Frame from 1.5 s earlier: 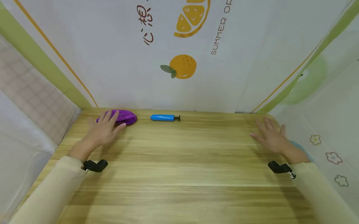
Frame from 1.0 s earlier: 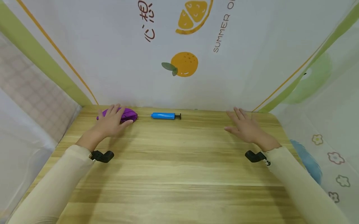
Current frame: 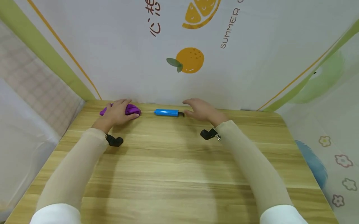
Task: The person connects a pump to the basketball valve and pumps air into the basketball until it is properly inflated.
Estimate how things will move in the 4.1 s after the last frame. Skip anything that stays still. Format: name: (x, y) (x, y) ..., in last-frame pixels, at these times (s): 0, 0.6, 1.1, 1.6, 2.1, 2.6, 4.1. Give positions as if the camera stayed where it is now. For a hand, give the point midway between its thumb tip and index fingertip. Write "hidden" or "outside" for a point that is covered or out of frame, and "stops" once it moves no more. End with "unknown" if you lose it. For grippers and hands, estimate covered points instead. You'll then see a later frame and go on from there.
purple deflated basketball: (120, 111) (120, 110) (121, 111) (121, 111) (120, 111) (120, 111) (134, 120)
blue hand pump: (169, 113) (169, 113) (168, 113) (169, 116) (170, 115) (172, 115) (194, 119)
left hand: (131, 107) (134, 110) (133, 111) (133, 111) (133, 109) (132, 109) (148, 118)
right hand: (180, 108) (162, 108) (157, 111) (158, 115) (160, 114) (162, 114) (180, 119)

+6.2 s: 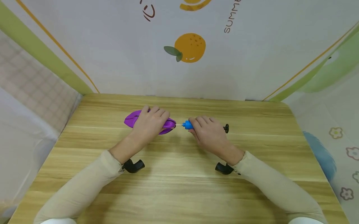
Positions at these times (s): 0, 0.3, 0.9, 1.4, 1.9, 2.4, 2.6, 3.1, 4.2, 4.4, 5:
left hand: (163, 120) (167, 121) (164, 120) (169, 121) (166, 119) (167, 122) (166, 122) (169, 122) (172, 123) (170, 120) (168, 115)

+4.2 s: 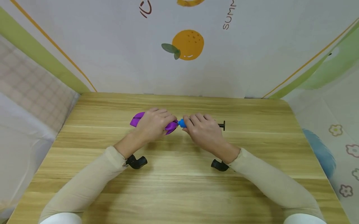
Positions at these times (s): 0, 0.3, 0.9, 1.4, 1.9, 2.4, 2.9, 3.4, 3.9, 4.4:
purple deflated basketball: (154, 123) (152, 120) (151, 115) (146, 111) (147, 109) (152, 111) stops
blue hand pump: (200, 124) (199, 124) (196, 125) (186, 125) (183, 126) (181, 132) stops
left hand: (170, 122) (168, 119) (166, 114) (161, 112) (160, 111) (160, 110) (165, 117) (177, 126) (186, 136) (185, 136)
right hand: (181, 122) (182, 122) (186, 123) (185, 126) (187, 143) (186, 149) stops

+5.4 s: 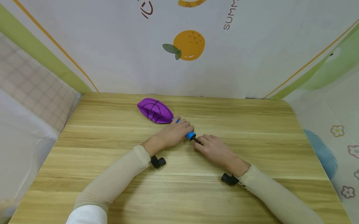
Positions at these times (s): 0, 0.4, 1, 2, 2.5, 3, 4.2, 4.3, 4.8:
right hand: (194, 146) (204, 151) (212, 158) (201, 146) (193, 143) (193, 143) (213, 160) (214, 160) (209, 154)

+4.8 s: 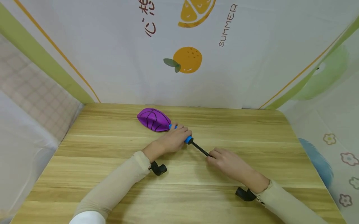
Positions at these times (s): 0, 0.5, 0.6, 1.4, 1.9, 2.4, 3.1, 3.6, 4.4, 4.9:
right hand: (207, 161) (197, 152) (196, 151) (195, 152) (206, 162) (210, 166) (196, 152) (192, 149) (208, 162) (205, 160)

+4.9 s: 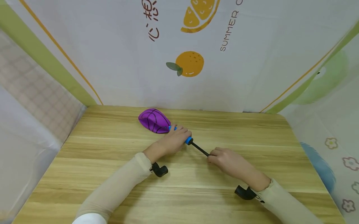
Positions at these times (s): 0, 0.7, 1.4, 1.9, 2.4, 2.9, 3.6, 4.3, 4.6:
right hand: (207, 162) (192, 152) (200, 157) (210, 166) (198, 155) (193, 149) (205, 165) (194, 156) (189, 153)

